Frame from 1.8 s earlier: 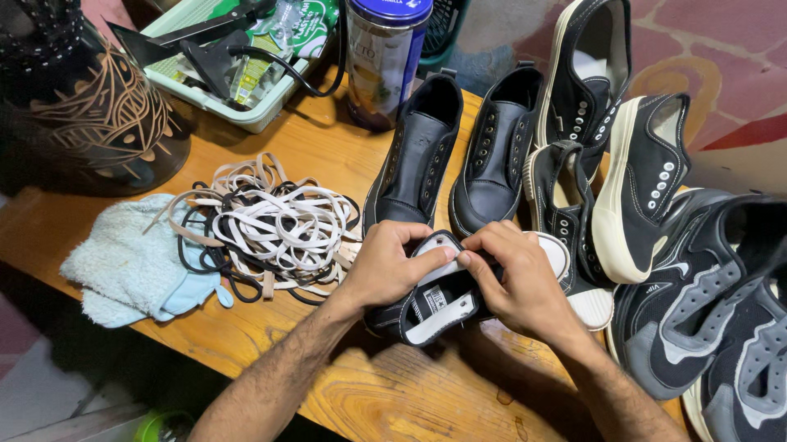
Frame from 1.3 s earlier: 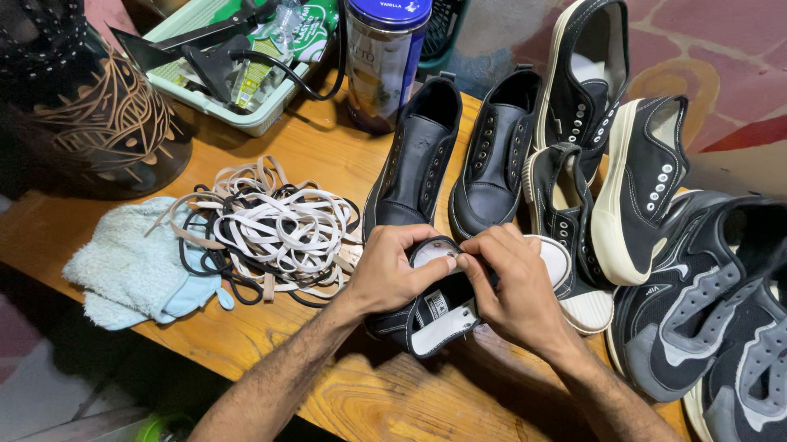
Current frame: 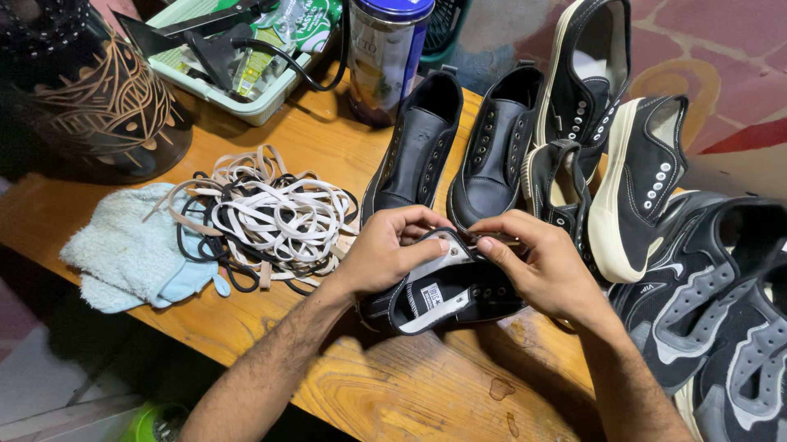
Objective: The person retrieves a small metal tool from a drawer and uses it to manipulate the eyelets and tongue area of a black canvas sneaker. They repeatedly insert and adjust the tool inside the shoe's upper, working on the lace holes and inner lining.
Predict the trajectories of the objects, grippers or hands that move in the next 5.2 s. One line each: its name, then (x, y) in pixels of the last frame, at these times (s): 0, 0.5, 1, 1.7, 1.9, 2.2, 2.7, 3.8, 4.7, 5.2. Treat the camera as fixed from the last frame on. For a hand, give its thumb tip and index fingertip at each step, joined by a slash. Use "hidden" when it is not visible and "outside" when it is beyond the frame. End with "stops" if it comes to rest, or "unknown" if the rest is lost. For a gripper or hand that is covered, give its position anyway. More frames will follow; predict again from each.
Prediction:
black high-top canvas sneaker with white toe cap: (465, 290) (466, 292) (461, 290) (463, 289) (464, 288) (467, 294) (469, 297) (460, 306) (655, 303) (653, 332)
left hand: (445, 247)/(452, 232) (443, 242)/(448, 221) (446, 240)/(436, 222) (446, 239)/(426, 222) (453, 239)/(434, 222) (473, 265)/(456, 250) (477, 272)/(461, 248) (466, 255)/(435, 251) (598, 268)/(604, 273) (632, 378)/(631, 372)
right hand: (482, 248)/(476, 231) (479, 251)/(472, 236) (471, 250)/(465, 233) (458, 250)/(459, 240) (462, 249)/(463, 244) (465, 252)/(464, 241) (465, 259)/(465, 245) (524, 316)/(507, 303) outside/(749, 246) (703, 271)/(705, 260)

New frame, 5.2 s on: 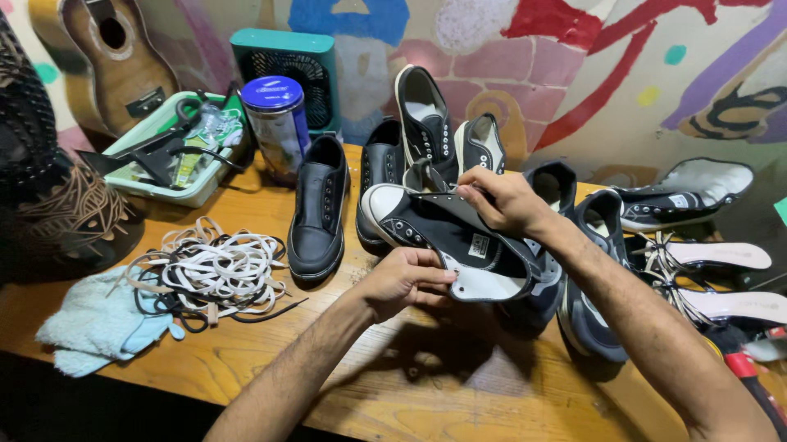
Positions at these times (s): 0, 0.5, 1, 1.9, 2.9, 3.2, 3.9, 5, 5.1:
black high-top canvas sneaker with white toe cap: (453, 241) (464, 252) (465, 251) (493, 254) (509, 269) (515, 269) (545, 263) stops
left hand: (448, 274)/(451, 273) (480, 276)/(483, 280) (495, 277)/(492, 285) (548, 281)/(549, 280) (544, 286)/(553, 288) (557, 284)/(560, 290) (596, 290)/(599, 287) stops
right hand: (463, 193)/(465, 187) (485, 193)/(486, 183) (518, 303)/(523, 293) (561, 288)/(556, 286) (581, 288)/(574, 288) (583, 295)/(577, 287) (608, 297)/(606, 291) (613, 302)/(607, 295) (612, 303)/(607, 292)

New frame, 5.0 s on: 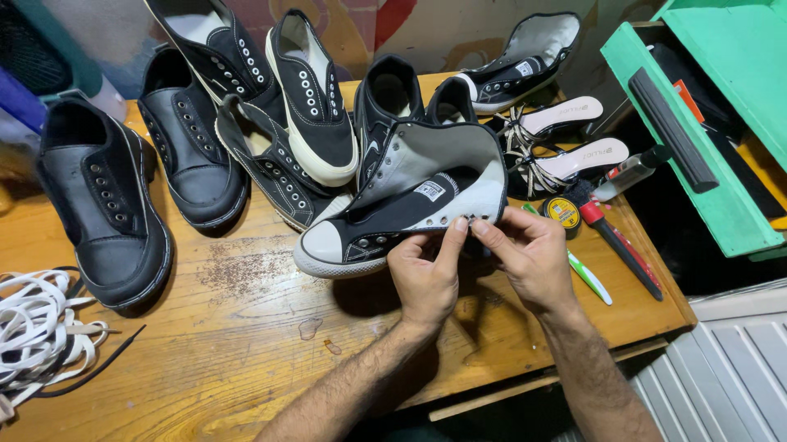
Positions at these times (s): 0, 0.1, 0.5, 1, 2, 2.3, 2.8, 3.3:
black high-top canvas sneaker with white toe cap: (406, 205) (404, 204) (406, 203) (398, 199) (303, 252) (261, 285) (228, 308) (186, 335)
left hand: (461, 224)/(464, 221) (460, 224)/(464, 221) (466, 232)/(467, 223) (464, 237)/(462, 222) (271, 240)/(292, 249) (224, 286)/(190, 264) (195, 295)/(210, 278) (168, 317)/(173, 309)
right hand: (478, 226)/(472, 219) (477, 229)/(471, 217) (479, 230)/(476, 218) (479, 230)/(471, 223) (333, 221)/(332, 205) (287, 237)/(290, 223) (243, 241)/(246, 239) (203, 264)/(211, 266)

